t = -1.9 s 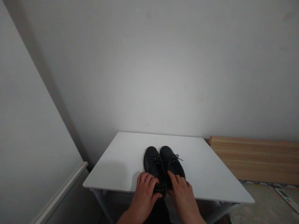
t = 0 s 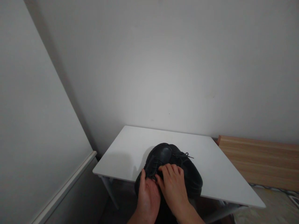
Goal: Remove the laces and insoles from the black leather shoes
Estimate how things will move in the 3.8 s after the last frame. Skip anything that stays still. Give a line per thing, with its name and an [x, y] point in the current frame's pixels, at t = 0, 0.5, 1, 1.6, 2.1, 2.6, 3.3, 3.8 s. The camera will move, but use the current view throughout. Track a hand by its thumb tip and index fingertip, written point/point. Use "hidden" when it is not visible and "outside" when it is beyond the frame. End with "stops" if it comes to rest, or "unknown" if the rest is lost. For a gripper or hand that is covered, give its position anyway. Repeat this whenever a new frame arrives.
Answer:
black shoelace: [156, 170] [154, 180] [156, 175] [162, 181] hidden hidden [161, 196] [171, 166]
left hand: [147, 170]/[157, 164] [146, 172]/[153, 177] [146, 173]/[154, 168] [146, 174]/[157, 170] [147, 173]/[159, 172] [148, 172]/[156, 168] [153, 172]/[159, 166] [146, 167]/[153, 162]
right hand: [159, 174]/[158, 172] [155, 200]/[159, 204] [162, 176]/[162, 175] [168, 192]/[172, 206] unknown

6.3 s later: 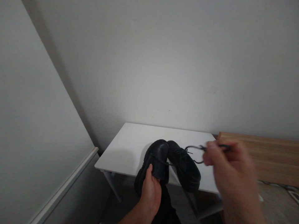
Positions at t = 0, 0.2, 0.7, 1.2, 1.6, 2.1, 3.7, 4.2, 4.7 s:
black leather shoe: [153, 163] [151, 163] [151, 157] [147, 162] [147, 161] [147, 161] hidden hidden [148, 161]
black shoelace: [199, 151] [165, 161] [169, 167] [173, 186] [173, 188] [174, 187] [172, 188] [171, 187] [171, 185]
left hand: [152, 164]/[157, 159] [154, 166]/[158, 161] [146, 153]/[152, 152] [148, 163]/[151, 165] [141, 173]/[142, 175] [136, 177]/[138, 178] unknown
right hand: [191, 150]/[194, 151] [160, 160]/[162, 156] [173, 149]/[175, 161] [154, 190]/[158, 197] [152, 197]/[156, 204] [153, 197]/[156, 203] [150, 201]/[152, 206] [148, 200]/[150, 206] [151, 188]/[147, 174]

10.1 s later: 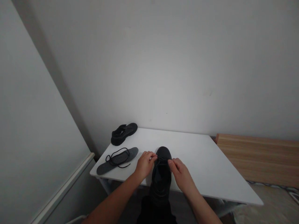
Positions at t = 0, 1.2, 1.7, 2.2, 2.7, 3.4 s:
black leather shoe: [162, 174] [163, 171] [163, 170] [163, 165] [148, 163] [155, 167]
black shoelace: [162, 161] [160, 162] [161, 162] [161, 166] [165, 174] [154, 184]
left hand: [156, 157]/[158, 159] [156, 166]/[158, 165] [160, 162]/[163, 164] [156, 164]/[165, 162] [141, 163]/[150, 158] [148, 173]/[156, 170]
right hand: [169, 160]/[171, 169] [165, 160]/[166, 161] [164, 163]/[160, 160] [162, 169]/[164, 172] [223, 211]/[204, 215] [155, 187]/[159, 192]

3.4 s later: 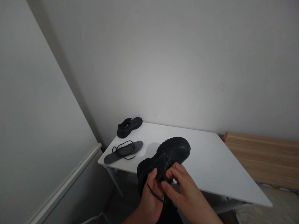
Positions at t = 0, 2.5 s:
black leather shoe: [163, 161] [159, 166]
black shoelace: [162, 178] [166, 171]
left hand: [156, 166]/[164, 164] [155, 174]/[159, 172]
right hand: [164, 181]/[168, 186] [169, 177]/[171, 181]

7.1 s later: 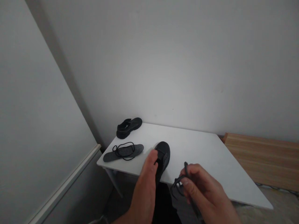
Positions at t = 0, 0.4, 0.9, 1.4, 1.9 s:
black shoelace: [183, 183] [156, 161] [123, 142] [126, 148] [122, 148]
left hand: [153, 163]/[155, 154] [140, 152]/[146, 154] [119, 127]/[123, 127] [128, 141]/[129, 138] [151, 174]/[153, 176]
right hand: [183, 176]/[182, 179] [170, 172]/[168, 168] [154, 203]/[149, 196] [158, 199]/[153, 192] [159, 203]/[154, 197]

